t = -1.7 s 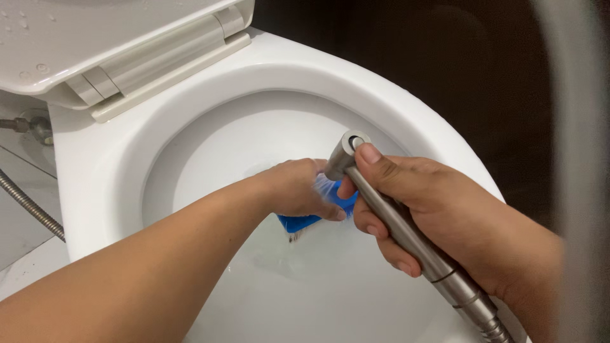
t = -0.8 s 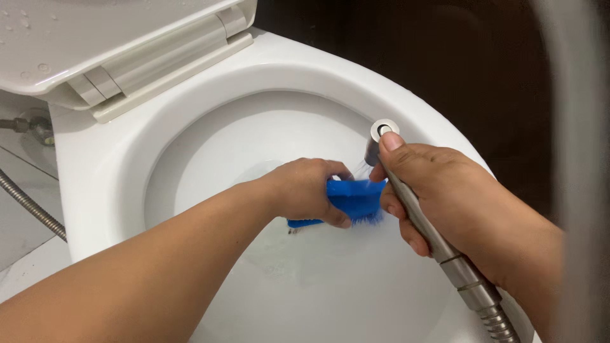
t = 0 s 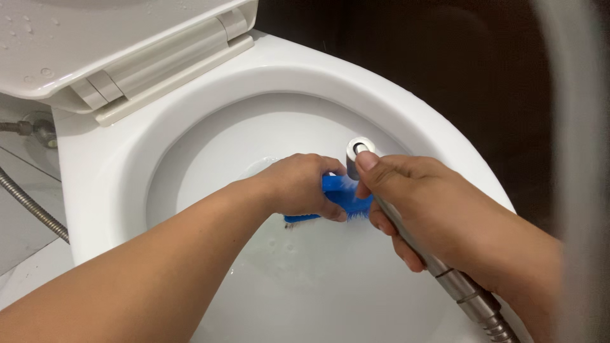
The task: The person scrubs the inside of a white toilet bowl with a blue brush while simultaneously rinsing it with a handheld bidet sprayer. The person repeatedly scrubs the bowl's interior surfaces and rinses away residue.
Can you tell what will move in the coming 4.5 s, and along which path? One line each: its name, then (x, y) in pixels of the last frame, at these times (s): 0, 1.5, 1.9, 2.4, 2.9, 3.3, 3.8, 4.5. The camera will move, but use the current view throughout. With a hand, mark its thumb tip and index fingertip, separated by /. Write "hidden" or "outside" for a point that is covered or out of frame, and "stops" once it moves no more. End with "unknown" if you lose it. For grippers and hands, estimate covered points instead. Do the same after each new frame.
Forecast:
blue scrub brush: (333, 198) (338, 148) (313, 138) (311, 143) (272, 325) (214, 124) (388, 296) (376, 179)
metal handheld bidet sprayer: (415, 240) (412, 230) (413, 225) (404, 230) (416, 238) (414, 237) (420, 232) (429, 230)
left hand: (344, 225)/(342, 181) (351, 163)/(312, 117) (335, 141)/(286, 117) (332, 146)/(283, 125) outside/(302, 320) (198, 158)/(219, 144) (412, 292)/(389, 273) (393, 156)/(404, 184)
right hand: (358, 152)/(366, 219) (371, 135)/(375, 194) (375, 127)/(376, 187) (360, 133)/(366, 194) (367, 138)/(372, 195) (368, 134)/(371, 196) (372, 125)/(372, 195) (395, 129)/(383, 190)

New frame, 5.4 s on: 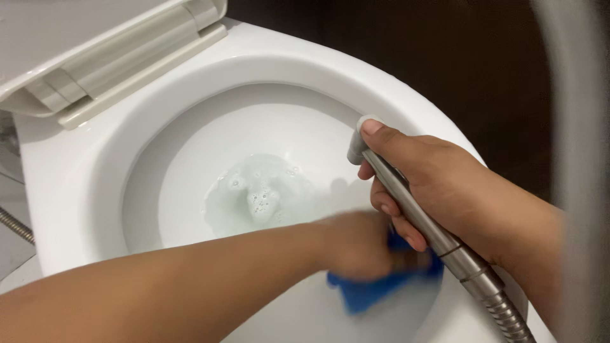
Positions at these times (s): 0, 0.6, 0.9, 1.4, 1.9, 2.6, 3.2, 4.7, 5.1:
blue scrub brush: (384, 275) (376, 275) (351, 308) (330, 321) (311, 319) (376, 269) (220, 162) (203, 237) (236, 290)
metal handheld bidet sprayer: (417, 213) (414, 211) (411, 216) (411, 213) (404, 208) (407, 208) (409, 211) (373, 255) (371, 268)
left hand: (412, 262)/(388, 253) (404, 269)/(396, 256) (351, 325)/(371, 287) (348, 341)/(338, 310) outside/(348, 319) (397, 261)/(378, 251) (213, 179)/(214, 148) (197, 267)/(231, 228) (218, 327)/(262, 275)
right hand: (366, 115)/(362, 184) (365, 118)/(364, 185) (364, 119)/(363, 184) (362, 110)/(360, 179) (359, 114)/(358, 178) (356, 110)/(356, 177) (359, 108)/(361, 173) (311, 170)/(308, 249) (298, 203)/(318, 282)

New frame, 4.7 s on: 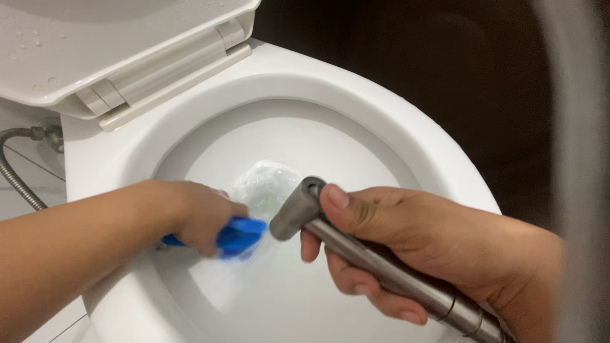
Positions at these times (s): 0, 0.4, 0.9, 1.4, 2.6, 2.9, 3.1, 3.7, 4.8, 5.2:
blue scrub brush: (218, 236) (246, 289) (402, 287) (358, 165) (307, 113) (159, 208) (211, 293) (394, 259) (365, 190) (358, 182)
metal handheld bidet sprayer: (381, 266) (378, 279) (427, 224) (424, 216) (435, 193) (448, 200) (443, 203) (411, 219) (421, 215) (415, 213)
left hand: (211, 264)/(244, 230) (228, 322)/(271, 277) (431, 285)/(403, 232) (393, 161)/(364, 159) (295, 127)/(329, 112) (182, 214)/(189, 189) (245, 331)/(239, 308) (415, 219)/(419, 197) (389, 187)/(352, 151) (377, 173)/(338, 146)
right hand: (328, 181)/(320, 255) (313, 211)/(326, 288) (360, 148)/(389, 181) (377, 148)/(400, 189) (408, 104)/(399, 166) (442, 95)/(403, 166) (429, 99)/(401, 172) (359, 138)/(372, 196) (362, 136)/(381, 197) (355, 135)/(386, 208)

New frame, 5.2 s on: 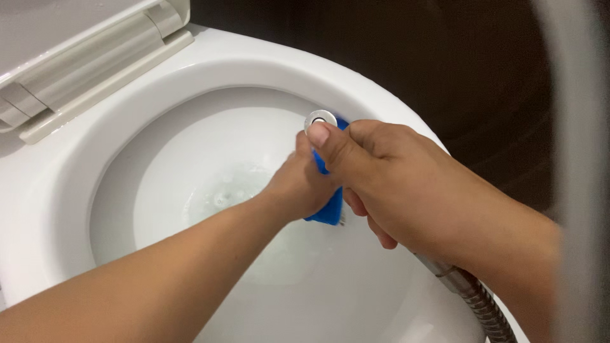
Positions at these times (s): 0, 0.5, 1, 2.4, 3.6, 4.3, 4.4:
blue scrub brush: (330, 174) (330, 171) (330, 172) (339, 75) (208, 51) outside outside
metal handheld bidet sprayer: (379, 205) (371, 237) (369, 230) (474, 157) (403, 198) (359, 261) (352, 254)
left hand: (347, 163)/(306, 139) (360, 172)/(326, 128) (360, 182)/(333, 142) (353, 105)/(328, 7) (236, 71)/outside outside/(201, 306) outside/(305, 331)
right hand: (307, 126)/(350, 202) (280, 157)/(315, 216) (287, 154)/(331, 216) (471, 31)/(429, 114) (356, 95)/(366, 165) (278, 177)/(320, 232) (279, 171)/(312, 224)

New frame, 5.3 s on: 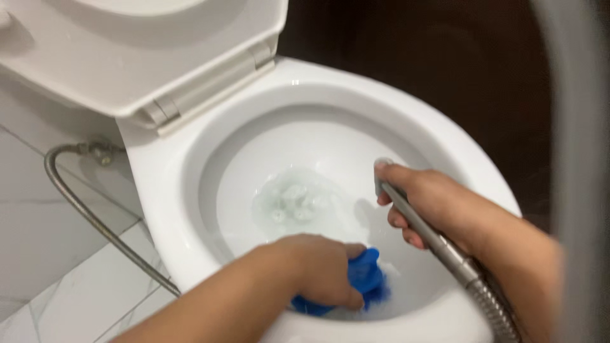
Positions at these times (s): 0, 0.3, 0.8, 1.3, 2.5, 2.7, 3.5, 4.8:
blue scrub brush: (343, 284) (410, 296) (313, 295) (256, 252) (401, 233) (381, 205) (377, 242) (372, 198)
metal handheld bidet sprayer: (419, 224) (424, 227) (417, 222) (427, 217) (440, 195) (424, 208) (413, 212) (426, 205)
left hand: (357, 311)/(357, 250) (449, 282)/(438, 274) (340, 320)/(340, 266) (265, 287)/(291, 241) (399, 267)/(403, 223) (402, 217)/(384, 203) (396, 261)/(375, 219) (395, 214)/(362, 167)
right hand: (380, 166)/(384, 207) (401, 171)/(389, 207) (407, 161)/(380, 196) (419, 155)/(391, 170) (428, 143)/(408, 147) (398, 147)/(381, 183) (389, 156)/(377, 194) (416, 143)/(390, 180)

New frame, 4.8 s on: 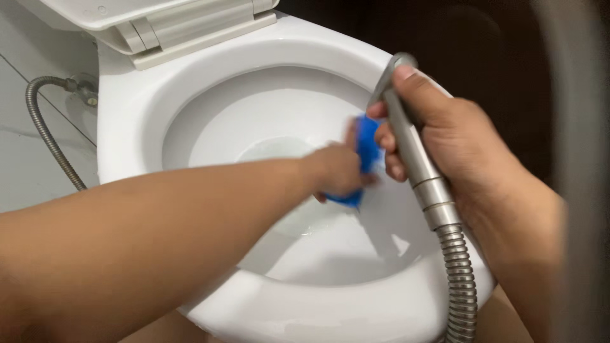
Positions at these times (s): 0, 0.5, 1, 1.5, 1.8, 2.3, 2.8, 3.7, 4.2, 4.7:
blue scrub brush: (358, 163) (335, 144) (373, 162) (373, 212) (253, 216) (363, 233) (255, 78) (349, 259) (307, 241) (288, 236)
metal handheld bidet sprayer: (413, 145) (439, 125) (436, 126) (441, 125) (440, 131) (429, 131) (434, 126) (430, 130) (431, 136) (426, 153)
left hand: (382, 180)/(351, 132) (372, 160)/(327, 100) (402, 185)/(364, 122) (392, 238)/(380, 198) (229, 234)/(286, 219) (370, 249)/(387, 207) (247, 95)/(269, 76) (359, 278)/(386, 243) (321, 262)/(338, 227) (322, 269)/(319, 240)
right hand: (405, 66)/(375, 118) (451, 42)/(404, 90) (440, 45)/(402, 91) (450, 37)/(405, 86) (440, 46)/(402, 96) (429, 46)/(391, 100) (437, 37)/(397, 96) (428, 53)/(400, 97) (431, 53)/(393, 106) (425, 68)/(390, 116)

